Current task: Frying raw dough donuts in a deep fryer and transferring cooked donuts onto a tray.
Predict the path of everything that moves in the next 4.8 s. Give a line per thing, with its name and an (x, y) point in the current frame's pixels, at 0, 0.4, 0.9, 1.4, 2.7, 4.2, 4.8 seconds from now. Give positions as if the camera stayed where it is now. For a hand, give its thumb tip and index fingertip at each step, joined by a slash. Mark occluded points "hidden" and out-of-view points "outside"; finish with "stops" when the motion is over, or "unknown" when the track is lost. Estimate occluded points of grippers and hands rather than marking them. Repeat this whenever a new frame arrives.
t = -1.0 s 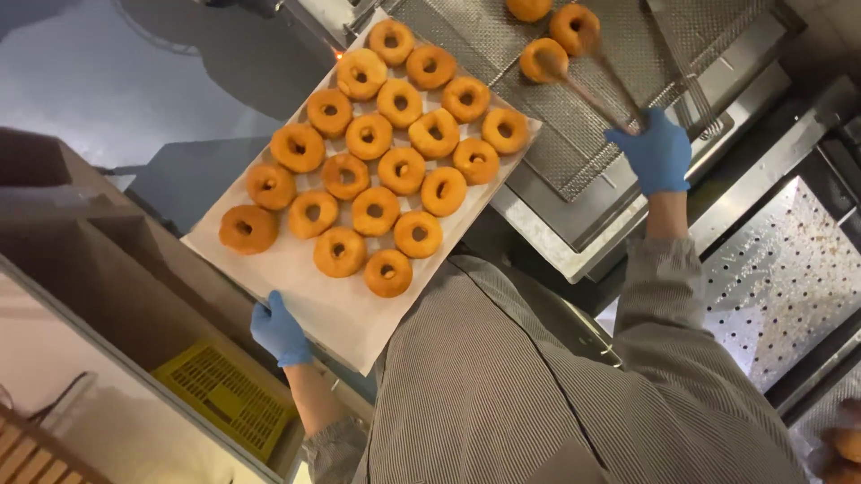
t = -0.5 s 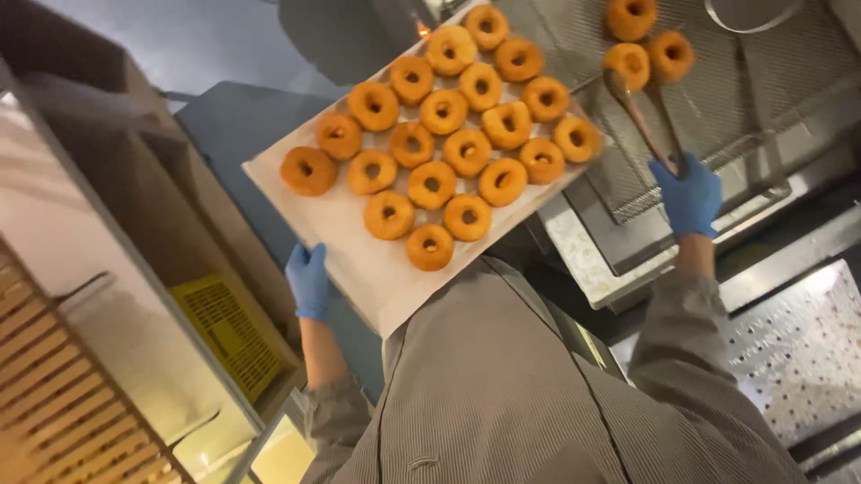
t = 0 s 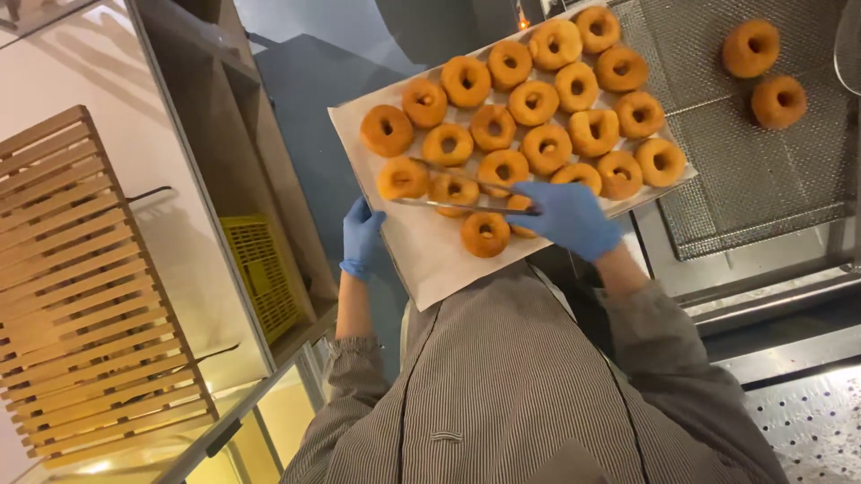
paper-lined tray of donuts: (504, 151) (490, 149) (495, 148) (502, 148) (483, 148) (482, 128) (490, 105)
metal tongs: (464, 194) (681, 116) (788, 131) (605, 189) (737, 92) (705, 241) (661, 225)
golden fried donut: (402, 179) (381, 173) (384, 174) (390, 171) (372, 172) (380, 145) (385, 106)
golden fried donut: (778, 102) (778, 102) (792, 74) (541, 138) (389, 221) (397, 192) (394, 152)
golden fried donut: (751, 48) (751, 48) (751, 48) (751, 48) (728, 33) (429, 236) (420, 201)
left hand: (380, 214)/(381, 197) (375, 217)/(374, 201) (376, 212)/(373, 196) (375, 203)/(376, 201) (357, 209)/(355, 186) (366, 178)/(365, 154) (362, 138)/(370, 113)
right hand: (511, 218)/(517, 187) (638, 159)/(665, 149) (761, 169)/(792, 177) (633, 228)/(647, 195) (722, 134)/(740, 135) (650, 260)/(711, 281) (554, 179)/(554, 169)

